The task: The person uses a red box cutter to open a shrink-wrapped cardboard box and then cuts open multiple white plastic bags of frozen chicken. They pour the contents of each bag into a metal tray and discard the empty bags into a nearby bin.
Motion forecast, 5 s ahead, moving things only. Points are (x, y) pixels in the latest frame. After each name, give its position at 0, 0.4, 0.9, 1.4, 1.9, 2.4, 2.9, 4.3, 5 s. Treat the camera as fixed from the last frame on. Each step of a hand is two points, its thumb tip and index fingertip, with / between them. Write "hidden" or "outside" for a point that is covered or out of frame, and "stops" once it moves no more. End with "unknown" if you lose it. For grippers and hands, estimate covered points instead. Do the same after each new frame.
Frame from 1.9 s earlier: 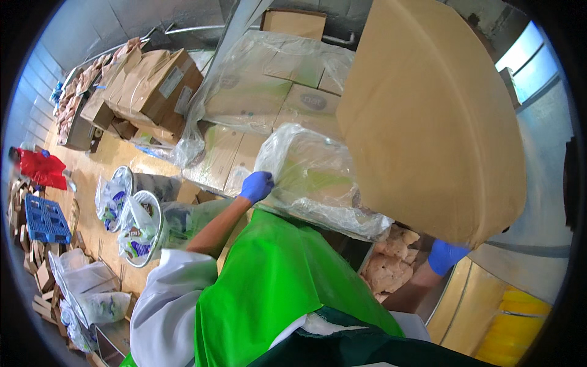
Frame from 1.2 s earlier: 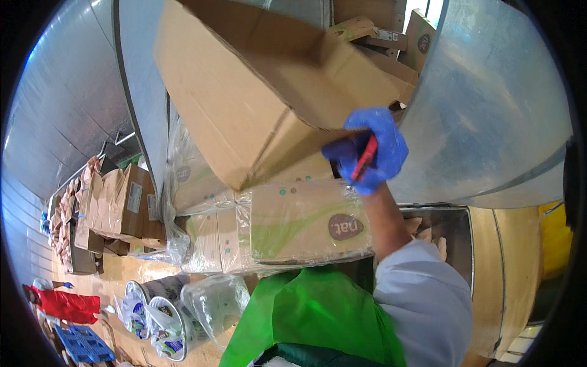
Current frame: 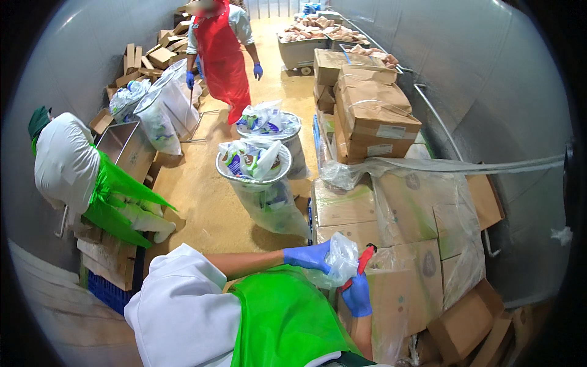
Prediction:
crumpled clear plastic wrap: (336, 261) (309, 218) (259, 171) (253, 181) (245, 167) hidden hidden hidden hidden
red box cutter: (361, 264) (395, 246) (381, 271) (355, 288) (355, 361) outside outside (374, 270) (374, 276)
shrink-wrapped nat cardboard box: (385, 307) (385, 307) (385, 307) (385, 307) (385, 307) (361, 327) (359, 324) (367, 293) (356, 304)
nat cardboard box of chicken bags: (404, 206) (404, 206) (404, 206) (404, 206) (404, 206) (404, 206) (404, 206) (381, 232) (389, 220)
cardboard lid with nat logo: (404, 206) (404, 206) (404, 206) (404, 206) (404, 206) (404, 206) (404, 206) (382, 232) (390, 220)
clear shrink-wrap film: hidden hidden hidden hidden hidden (413, 211) (413, 211) (382, 229) (390, 218)
left hand: (335, 274)/(354, 250) (311, 203)/(319, 193) (250, 181)/(250, 180) (250, 194)/(248, 194) (251, 170)/(246, 170) (380, 248)/(386, 243) (404, 283)/(398, 279) (380, 196)/(381, 201) (387, 199)/(387, 202)
right hand: (350, 270)/(346, 260) (388, 242)/(382, 238) (370, 269)/(366, 272) (345, 288)/(345, 293) (353, 354)/(347, 359) outside outside (372, 272)/(386, 270) (373, 276)/(384, 276)

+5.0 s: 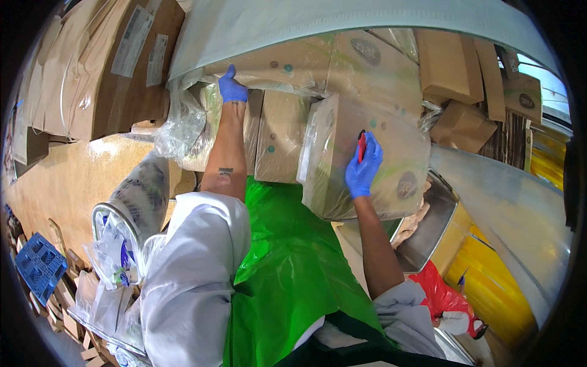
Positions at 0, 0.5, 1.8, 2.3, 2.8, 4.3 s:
red box cutter: (361, 147) (362, 138) (242, 117) (219, 118) (279, 91) (420, 145)
shrink-wrapped nat cardboard box: (369, 161) (370, 149) (375, 129) (375, 129) (375, 129) hidden
nat cardboard box of chicken bags: (266, 67) (238, 114) (225, 176) (222, 187) (257, 182) (350, 153)
cardboard lid with nat logo: (266, 65) (238, 112) (225, 176) (222, 187) (258, 183) (350, 153)
clear shrink-wrap film: (266, 67) (237, 116) (221, 176) (221, 188) (258, 183) (354, 155)
left hand: (235, 63)/(235, 60) (203, 146)/(206, 135) (208, 218)/(213, 204) (210, 230)/(217, 217) (211, 252)/(213, 235) (271, 155)/(280, 149)
right hand: (360, 146)/(367, 134) (361, 137)/(368, 127) (243, 126)/(252, 130) (221, 131)/(240, 134) (285, 120)/(290, 124) (420, 146)/(410, 146)

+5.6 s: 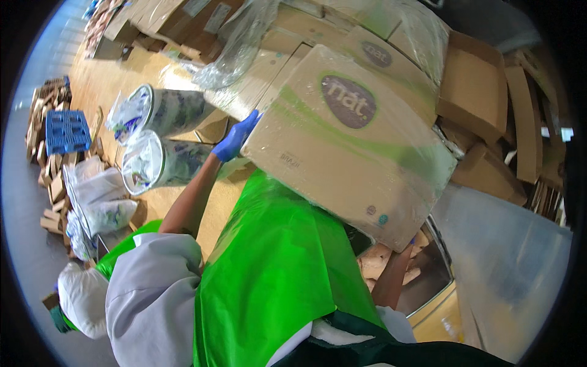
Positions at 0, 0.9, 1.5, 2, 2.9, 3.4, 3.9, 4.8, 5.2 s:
red box cutter: hidden hidden (335, 129) (286, 122) (266, 104) (291, 100) (274, 103) (327, 97) (321, 91)
nat cardboard box of chicken bags: (349, 147) (350, 144) (317, 137) (333, 156) (342, 136) (327, 129) (336, 127) (345, 145) (331, 137)
cardboard lid with nat logo: (349, 147) (350, 144) (317, 137) (333, 156) (341, 136) (326, 130) (336, 128) (344, 146) (331, 138)
clear shrink-wrap film: (349, 147) (350, 144) (317, 137) (317, 162) (318, 139) (301, 138) (312, 132) (328, 139) (324, 133)
left hand: (255, 114)/(262, 110) (256, 120)/(262, 106) (248, 140)/(240, 128) (244, 131)/(244, 129) (258, 124)/(260, 115) (249, 127)/(243, 123) (281, 116)/(276, 111) (290, 137)/(280, 138) (294, 127)/(286, 125)
right hand: (415, 219)/(405, 212) (417, 220)/(412, 214) (331, 128)/(322, 113) (284, 131)/(294, 135) (280, 102)/(267, 97) (304, 98)/(304, 94) (283, 99)/(286, 98) (333, 93)/(332, 92) (322, 92)/(328, 88)

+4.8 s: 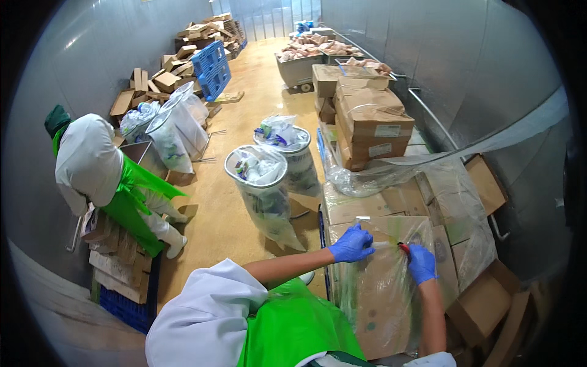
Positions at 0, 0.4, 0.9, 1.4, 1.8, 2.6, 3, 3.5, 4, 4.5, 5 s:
red box cutter: (405, 249) (405, 243) (413, 254) (430, 302) (428, 291) (439, 348) outside (350, 366) outside outside (396, 333)
nat cardboard box of chicken bags: (385, 284) (381, 274) (383, 282) (383, 282) (383, 282) (383, 282) (383, 282) (383, 282) (383, 282) (373, 296) (389, 285)
cardboard lid with nat logo: (385, 284) (382, 274) (384, 283) (384, 283) (384, 283) (384, 283) (384, 283) (384, 283) (384, 283) (374, 296) (390, 285)
clear shrink-wrap film: (385, 271) (385, 266) (392, 265) (390, 286) (381, 279) (362, 287) (366, 285) (341, 302) (323, 298) (383, 211) (382, 226)
left hand: (373, 251)/(365, 247) (379, 248)/(375, 244) (405, 287)/(401, 275) (396, 290)/(394, 283) (415, 313)/(412, 300) (395, 345)/(395, 339) (401, 340)/(397, 336) (357, 355)/(356, 350) (320, 344)/(322, 342) (333, 318)/(335, 320) (318, 203)/(321, 198)
right hand: (409, 249)/(409, 248) (405, 244)/(408, 245) (420, 261)/(420, 260) (432, 311)/(433, 309) (433, 297)/(432, 298) (434, 354)/(438, 354) outside outside outside outside (395, 340)/(399, 339)

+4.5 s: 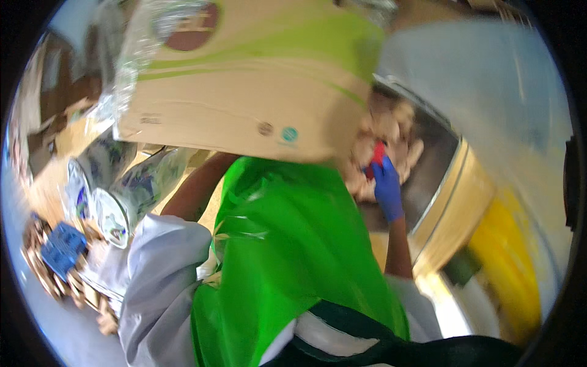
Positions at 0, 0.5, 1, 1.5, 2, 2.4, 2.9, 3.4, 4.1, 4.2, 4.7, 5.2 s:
red box cutter: (377, 158) (321, 71) outside outside outside (373, 24) (377, 90) (489, 118) hidden outside (178, 5) (188, 9)
nat cardboard box of chicken bags: (248, 83) (227, 73) (233, 71) (223, 71) (233, 71) (250, 73) (248, 69) (245, 67) (240, 64) (248, 65) (242, 65) (242, 65)
cardboard lid with nat logo: (248, 83) (221, 73) (233, 71) (222, 71) (228, 70) (243, 69) (240, 66) (247, 8) hidden hidden hidden hidden
clear shrink-wrap film: (133, 64) (155, 61) (195, 17) (189, 7) (184, 42) (168, 56) hidden hidden hidden hidden hidden hidden
white bag of frozen chicken: hidden hidden hidden hidden hidden hidden hidden hidden (179, 65) (191, 61) (176, 73) (180, 70)
left hand: (273, 139)/(278, 132) (125, 161)/(120, 155) (158, 49)/(149, 38) (147, 32)/(143, 29) (148, 29)/(144, 34) (147, 55)/(154, 52) (140, 83)/(145, 81) (76, 80)/(77, 67) (161, 82)/(129, 65) (170, 74)/(139, 55) (170, 77)/(145, 47) (167, 74)/(150, 44)
right hand: (374, 163)/(375, 156) (334, 77)/(334, 70) outside outside outside (373, 30)/(380, 26) (363, 91)/(360, 85) (460, 97)/(483, 68) outside outside (185, 11)/(198, 3) (189, 25)/(198, 21)

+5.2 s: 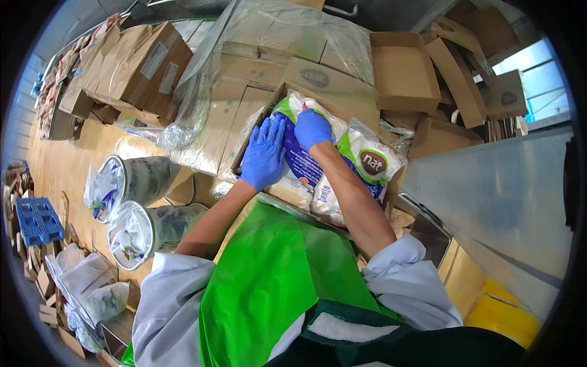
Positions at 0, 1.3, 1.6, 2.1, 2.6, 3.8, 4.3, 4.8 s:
red box cutter: (305, 108) (328, 216) (322, 210) (322, 201) (324, 132) (363, 110) (293, 184) (256, 196)
white bag of frozen chicken: (295, 151) (297, 151) (299, 152) (303, 151) (292, 150) (297, 152) (289, 152) (299, 165)
left hand: (284, 149)/(283, 121) (312, 196)/(314, 188) (307, 189)/(304, 185) (309, 177)/(308, 173) (298, 192)/(305, 190) (289, 152)/(285, 154) (303, 143)/(299, 144) (307, 107)/(306, 114)
right hand: (303, 121)/(306, 121) (322, 208)/(323, 219) (319, 199)/(319, 212) (319, 193)/(317, 202) (336, 142)/(331, 134) (372, 120)/(371, 112) (292, 173)/(292, 178) (248, 207)/(258, 207)

